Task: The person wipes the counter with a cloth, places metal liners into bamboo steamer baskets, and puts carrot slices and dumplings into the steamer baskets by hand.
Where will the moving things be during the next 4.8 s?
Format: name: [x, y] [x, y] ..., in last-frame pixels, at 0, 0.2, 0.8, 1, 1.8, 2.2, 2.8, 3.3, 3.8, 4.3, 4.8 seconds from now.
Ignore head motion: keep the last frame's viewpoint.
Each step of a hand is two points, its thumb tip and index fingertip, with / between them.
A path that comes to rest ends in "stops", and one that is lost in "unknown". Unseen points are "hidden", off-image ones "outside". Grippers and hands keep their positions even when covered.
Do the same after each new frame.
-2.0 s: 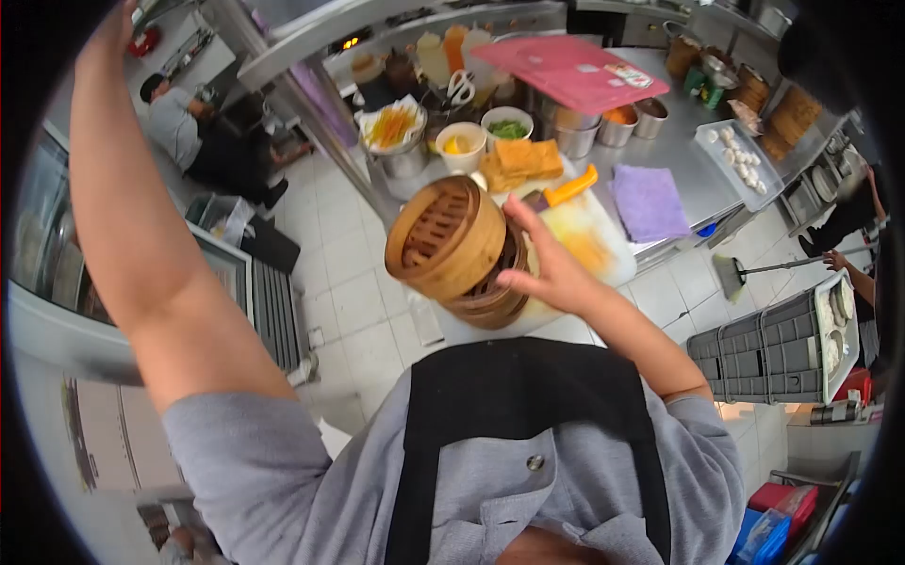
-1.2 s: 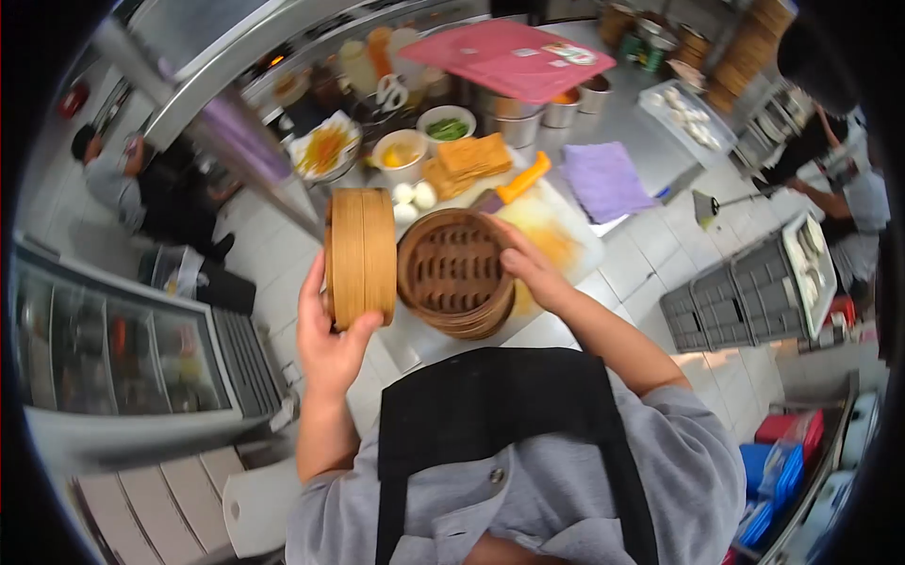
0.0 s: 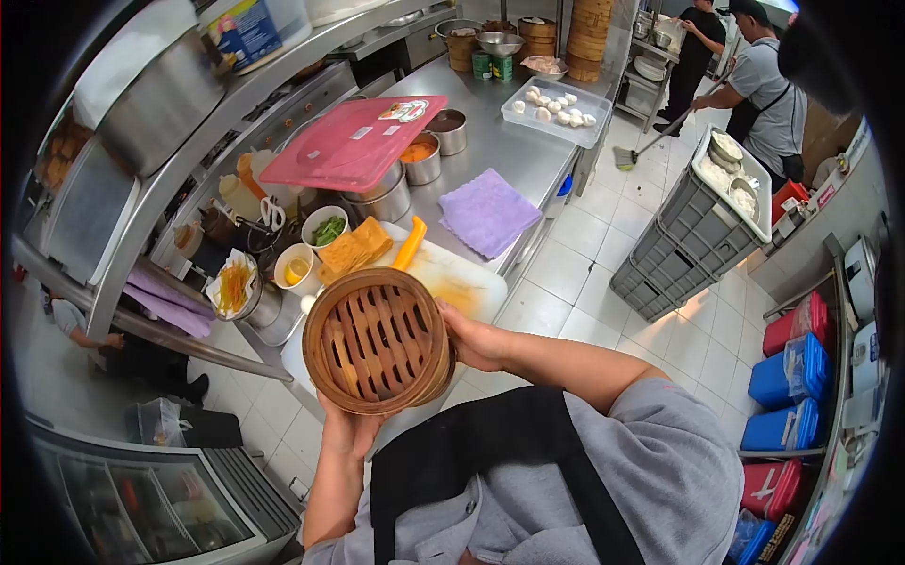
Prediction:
bamboo steamer basket: [376, 340] [440, 294] [605, 188] [593, 159] [506, 114] [516, 96] [514, 88] [527, 81] [524, 107] [501, 126] [494, 120]
bamboo steamer basket: [438, 367] [512, 312] [641, 204] [621, 173] [544, 103] [549, 88] [549, 88] [532, 96] [508, 120] [496, 134] [474, 144]
bamboo steamer basket: hidden hidden [611, 245] [600, 214] [537, 147] [539, 142] [539, 142] [535, 142] [514, 156] [509, 181] [497, 190]
bamboo steamer basket: hidden hidden [639, 227] [620, 193] [556, 119] [563, 103] stops
purple cloth: [488, 212] [488, 212] [488, 212] [488, 212] [488, 212] [481, 200] [482, 165] stops
left hand: [316, 371]/[375, 352] [384, 322]/[416, 300] [569, 177]/[586, 191] [557, 148]/[572, 162] [498, 126]/[481, 136] [488, 194]/[465, 190] [542, 155]/[487, 136] [537, 139]/[511, 127] [521, 160]/[493, 162] [517, 175]/[484, 175] [495, 173]/[468, 184]
right hand: [438, 292]/[404, 306] [522, 246]/[474, 251] [644, 178]/[611, 186] [623, 152]/[595, 161] [534, 86]/[517, 95] [551, 106]/[532, 83] [548, 90]/[538, 75] [541, 96]/[545, 83] [545, 120]/[546, 105] [525, 140]/[516, 123] [533, 173]/[506, 157]

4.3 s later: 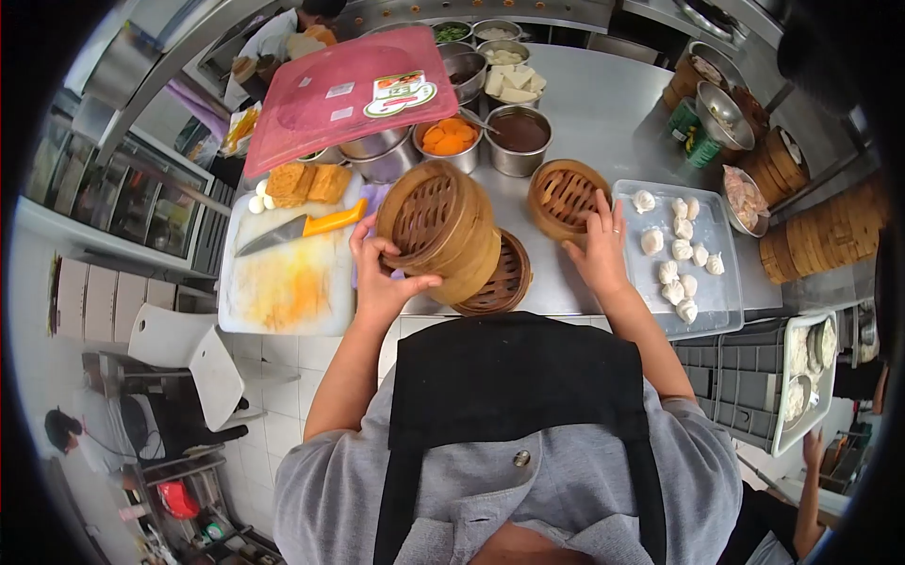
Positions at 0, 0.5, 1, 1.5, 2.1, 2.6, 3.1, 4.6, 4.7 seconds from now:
bamboo steamer basket: [431, 216] [400, 202] [444, 205] [482, 191] [484, 199] [476, 191] stops
bamboo steamer basket: [464, 266] [446, 259] [586, 227] [588, 272] [575, 270] stops
bamboo steamer basket: [496, 278] [496, 278] [496, 278] [496, 278] [469, 289] [452, 277] [453, 294] stops
purple cloth: [369, 202] [369, 202] [369, 202] [369, 202] [369, 202] [397, 223] [386, 221] stops
left hand: [439, 277]/[392, 241] [417, 250]/[367, 234] [449, 255]/[405, 230] [486, 228]/[456, 201] [467, 231]/[457, 204] [415, 230]/[407, 205] [400, 224]/[394, 204] [394, 246]/[389, 223] [398, 249]/[389, 223]
right hand: [566, 244]/[578, 217] [471, 293]/[453, 246] [593, 282]/[617, 251] [583, 319]/[595, 290] [510, 322]/[495, 317] [500, 303]/[484, 286] [559, 288]/[551, 277] [443, 262]/[438, 245] [402, 259]/[401, 246]

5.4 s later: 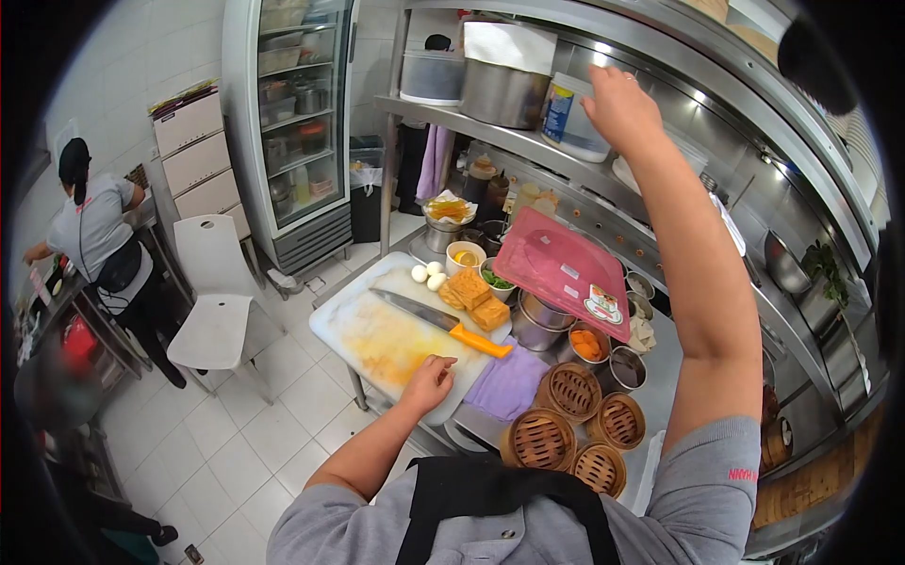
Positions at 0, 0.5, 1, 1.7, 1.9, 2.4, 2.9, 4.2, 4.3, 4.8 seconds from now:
clear plastic tub with blue label: [578, 117] [566, 120] [442, 364] [439, 377] [438, 377] [437, 376] stops
perforated round metal liner: hidden hidden hidden hidden hidden hidden hidden [576, 416] [597, 414] [616, 419]
left hand: [451, 372]/[454, 359] [447, 367]/[450, 361] [392, 362]/[384, 346] [433, 385]/[413, 353] [432, 384]/[413, 352] [432, 384]/[413, 352] [432, 381]/[400, 350] [540, 414]/[540, 396] [537, 415]/[540, 399] [533, 443]/[536, 405]
right hand: [588, 91]/[590, 70] [584, 116]/[599, 107] [463, 397]/[463, 388] [434, 387]/[429, 363] [432, 394]/[430, 378] [434, 396]/[428, 376] [447, 373]/[441, 355] [597, 403]/[591, 392] [619, 406]/[618, 394] [626, 417]/[637, 403]

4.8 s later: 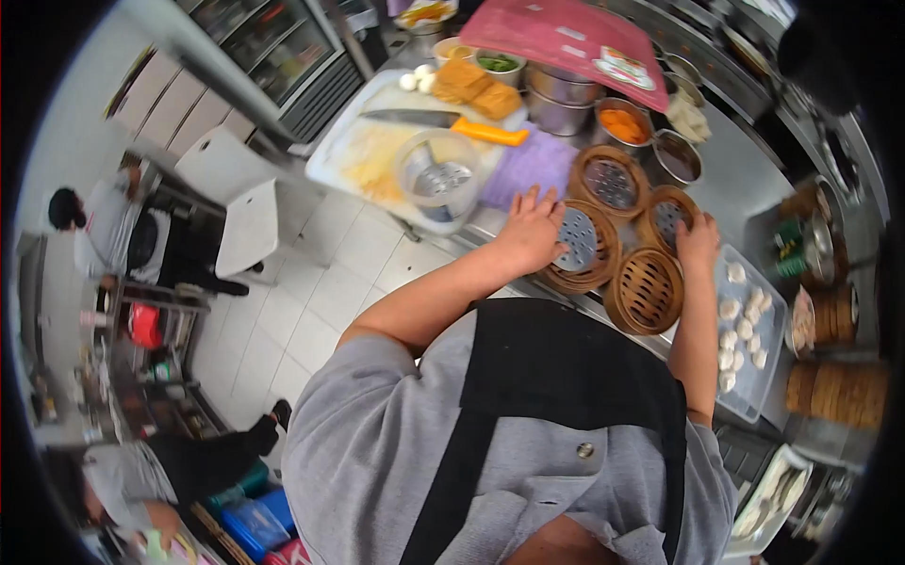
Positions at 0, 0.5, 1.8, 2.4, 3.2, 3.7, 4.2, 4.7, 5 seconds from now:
clear plastic tub with blue label: [437, 175] [437, 175] [437, 175] [437, 175] outside outside outside hidden hidden
perforated round metal liner: hidden hidden [661, 240] [651, 278] [649, 292] [666, 293] [648, 288] [640, 292] [640, 292]
left hand: [565, 246]/[562, 197] [479, 174]/[479, 165] [624, 236]/[655, 233] [477, 228]/[413, 185] outside unknown
right hand: [682, 220]/[694, 203] [657, 196]/[656, 180] [706, 283]/[706, 258] [679, 275]/[679, 255] [673, 265]/[676, 248] [719, 324]/[719, 315] [651, 310]/[655, 297] [626, 130]/[622, 123] [612, 108]/[611, 101]

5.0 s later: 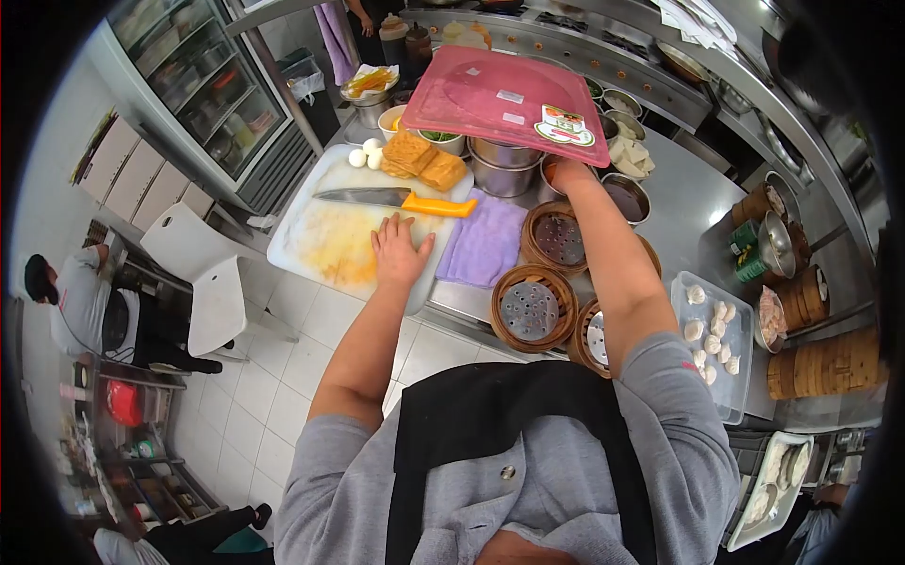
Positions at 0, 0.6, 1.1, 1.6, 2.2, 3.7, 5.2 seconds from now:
round carrot slice: hidden hidden [573, 225] [556, 247] stops
round carrot slice: hidden hidden hidden [576, 222] [564, 217] [529, 318] [529, 318]
round carrot slice: hidden hidden hidden [578, 222] [607, 222] [567, 231] [567, 231]
left hand: [430, 235]/[408, 215] [427, 235]/[416, 213] [564, 213]/[566, 202] [562, 220]/[558, 209] [554, 210]/[553, 204] [480, 309]/[481, 305] [545, 271]/[541, 256]
right hand: [555, 162]/[554, 153] [570, 178]/[572, 166] [586, 219]/[583, 211] [585, 216]/[585, 210] [614, 218]/[612, 211] [550, 145]/[550, 126] [560, 273]/[558, 266]

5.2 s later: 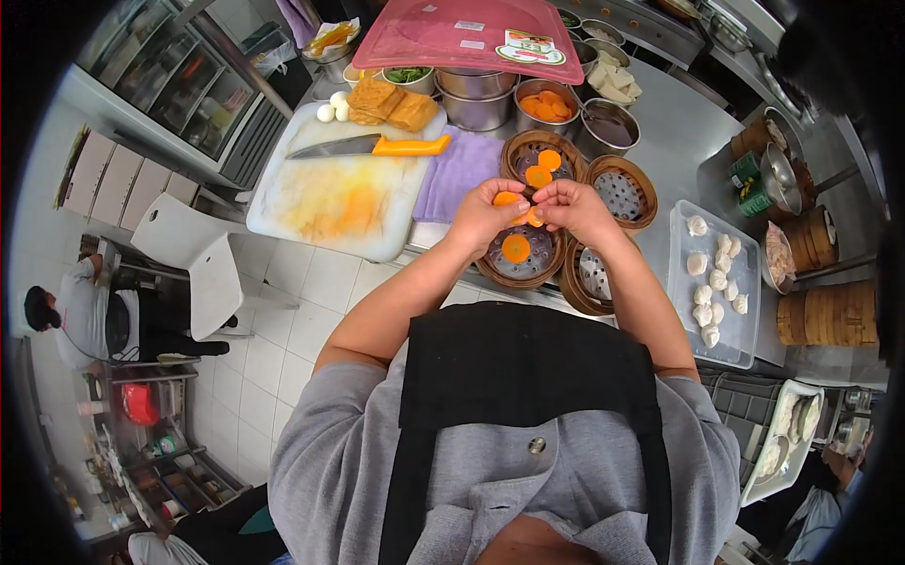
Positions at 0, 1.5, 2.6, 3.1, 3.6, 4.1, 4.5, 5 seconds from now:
round carrot slice: [533, 216] [560, 174] stops
round carrot slice: [506, 201] [516, 220] [531, 240] [468, 219] [497, 218] [504, 214] [531, 230] [530, 237]
left hand: [525, 200]/[520, 184] [513, 209]/[516, 203] [526, 227]/[533, 219] [461, 208]/[464, 202] [492, 209]/[493, 198] [499, 207]/[501, 194] [525, 219]/[529, 207] [511, 229]/[519, 222]
right hand: [541, 201]/[539, 194] [574, 159]/[572, 155] [571, 135]/[571, 136] [545, 90]/[549, 84] [556, 115]/[558, 111] [528, 235]/[534, 234] [539, 222]/[536, 219] [540, 230]/[545, 229]

